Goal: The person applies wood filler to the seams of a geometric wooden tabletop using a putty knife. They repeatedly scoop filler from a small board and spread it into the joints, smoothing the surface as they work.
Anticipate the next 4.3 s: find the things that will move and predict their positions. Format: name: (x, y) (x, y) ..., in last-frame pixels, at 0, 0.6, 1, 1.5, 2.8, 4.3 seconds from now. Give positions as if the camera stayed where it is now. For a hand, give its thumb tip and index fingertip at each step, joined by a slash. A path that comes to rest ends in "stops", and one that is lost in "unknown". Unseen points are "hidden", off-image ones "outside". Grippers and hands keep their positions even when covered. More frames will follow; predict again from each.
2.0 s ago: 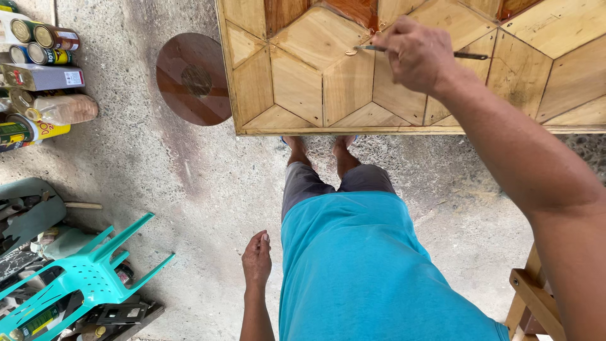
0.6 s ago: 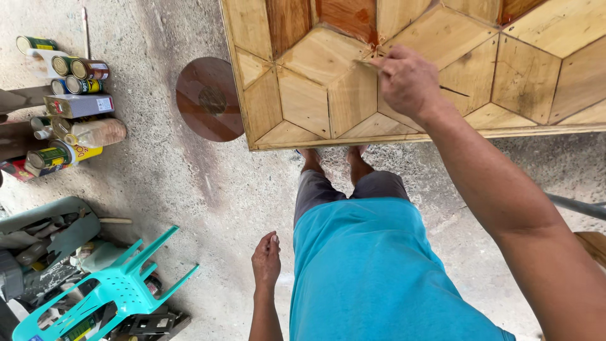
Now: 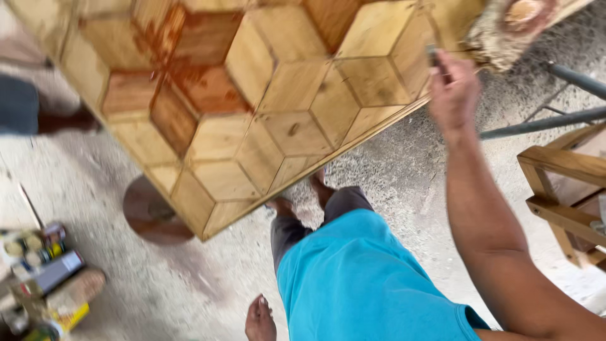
narrow metal putty knife: (441, 68) (524, 49) (456, 52) (300, 102) (305, 143) (297, 158)
left hand: (261, 290)/(259, 288) (245, 274)/(239, 272) (248, 293)/(246, 289) (265, 309)/(264, 306) (194, 290)/(195, 287) (189, 293)/(191, 290)
right hand: (432, 73)/(432, 59) (519, 46)/(514, 32) (448, 68)/(435, 60) (277, 119)/(269, 121) (285, 137)/(278, 136) (284, 148)/(276, 143)

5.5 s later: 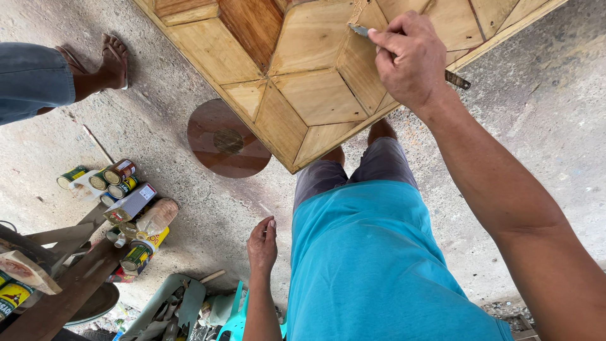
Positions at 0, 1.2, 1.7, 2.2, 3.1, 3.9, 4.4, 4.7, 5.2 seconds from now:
narrow metal putty knife: (409, 55) (412, 54) (409, 51) (424, 37) (414, 62) (464, 105) (566, 77) outside outside
left hand: (273, 222)/(271, 218) (275, 223)/(274, 218) (275, 223)/(274, 218) (276, 223)/(274, 218) (277, 221)/(275, 216) (286, 195)/(286, 191) (297, 191)/(292, 186) (366, 186)/(372, 179) (372, 234)/(347, 225)
right hand: (383, 47)/(374, 42) (386, 36)/(375, 32) (390, 33)/(377, 28) (404, 22)/(393, 11) (387, 46)/(375, 42) (465, 94)/(458, 77) (567, 49)/(571, 20) outside outside

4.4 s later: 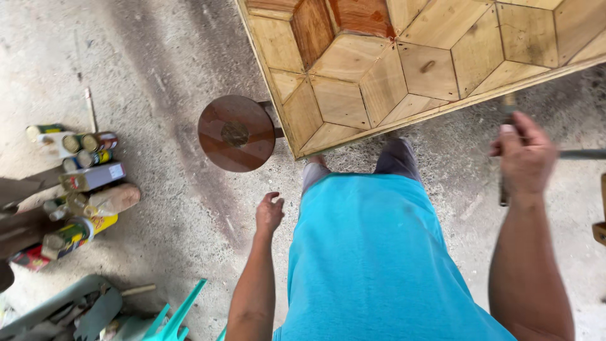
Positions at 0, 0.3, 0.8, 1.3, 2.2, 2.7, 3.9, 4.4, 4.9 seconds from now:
narrow metal putty knife: (507, 147) (575, 109) outside outside (434, 101) (422, 98) (411, 86) (429, 70) (444, 48)
left hand: (286, 193)/(281, 190) (348, 202)/(354, 200) (340, 251)/(320, 238) (357, 258)/(342, 250) (298, 227)/(291, 219) (232, 226)/(228, 220) (244, 231)/(239, 223) (268, 232)/(262, 226) (352, 267)/(343, 262)
right hand: (508, 127)/(512, 111) (587, 91)/(593, 72) outside outside (428, 96)/(426, 84) (414, 89)/(414, 79) (404, 75)/(401, 69) (415, 66)/(410, 59) (419, 51)/(409, 47)

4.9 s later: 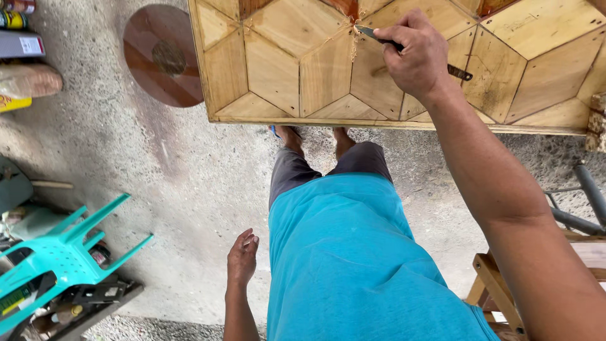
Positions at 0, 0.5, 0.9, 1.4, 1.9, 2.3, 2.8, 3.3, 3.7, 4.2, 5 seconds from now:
narrow metal putty knife: (414, 53) (419, 40) (419, 45) (417, 44) (412, 37) (410, 40) (389, 98) (369, 114) (368, 118) (352, 133) (355, 129)
left hand: (255, 238)/(251, 229) (269, 244)/(263, 237) (271, 243)/(266, 235) (275, 241)/(271, 233) (275, 237)/(270, 230) (276, 237)/(272, 229) (266, 225)/(264, 217) (192, 192)/(193, 183) (146, 163)/(149, 153) (138, 162)/(143, 153) (122, 137)/(126, 128)
right hand: (389, 45)/(379, 34) (396, 34)/(382, 29) (384, 50)/(372, 50) (393, 39)/(379, 41) (390, 30)/(376, 31) (382, 44)/(368, 44) (378, 92)/(374, 82) (358, 108)/(364, 96) (358, 109)/(363, 98) (350, 113)/(352, 104) (353, 103)/(356, 93)

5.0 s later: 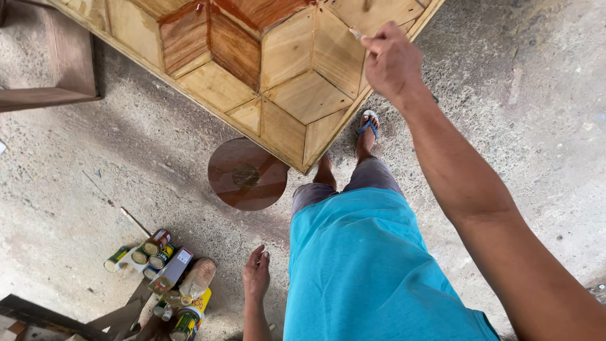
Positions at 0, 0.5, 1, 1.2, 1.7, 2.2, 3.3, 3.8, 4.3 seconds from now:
narrow metal putty knife: (393, 65) (384, 58) (381, 33) outside outside outside outside outside outside
left hand: (266, 253)/(262, 245) (267, 251)/(263, 244) (293, 236)/(287, 230) (321, 230)/(315, 226) (433, 228)/(422, 227) (436, 221)/(425, 220) (448, 215)/(437, 215) stops
right hand: (370, 53)/(363, 45) (363, 46)/(357, 38) (366, 31)/(359, 27) outside (361, 2)/(351, 17) (379, 20)/(370, 33) (366, 9)/(361, 21) outside/(345, 2) outside/(360, 16)

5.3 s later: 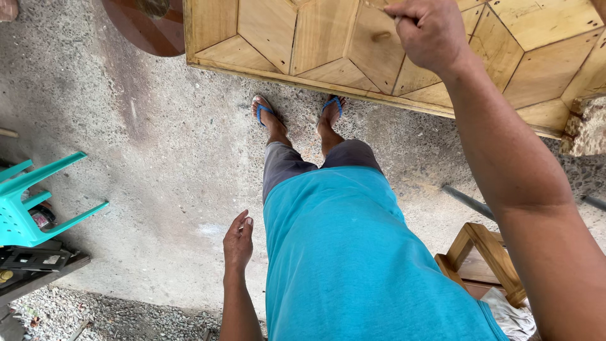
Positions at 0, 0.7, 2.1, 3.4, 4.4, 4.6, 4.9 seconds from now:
narrow metal putty knife: (421, 23) (412, 41) (409, 29) (383, 46) (373, 174) (391, 215) (352, 214)
round dark brown wooden stool: (153, 8) (153, 8) (153, 8) (153, 8) (153, 8) outside outside
left hand: (250, 219)/(247, 211) (253, 215)/(250, 207) (251, 215)/(246, 206) (183, 161)/(183, 152) (174, 50)/(175, 69) (158, 25)/(176, 44) (150, 31)/(159, 32)
right hand: (403, 16)/(385, 14) (397, 29)/(390, 18) (386, 8)/outside (375, 36)/(375, 17) (358, 161)/(371, 147) (379, 205)/(389, 201) (342, 203)/(352, 198)

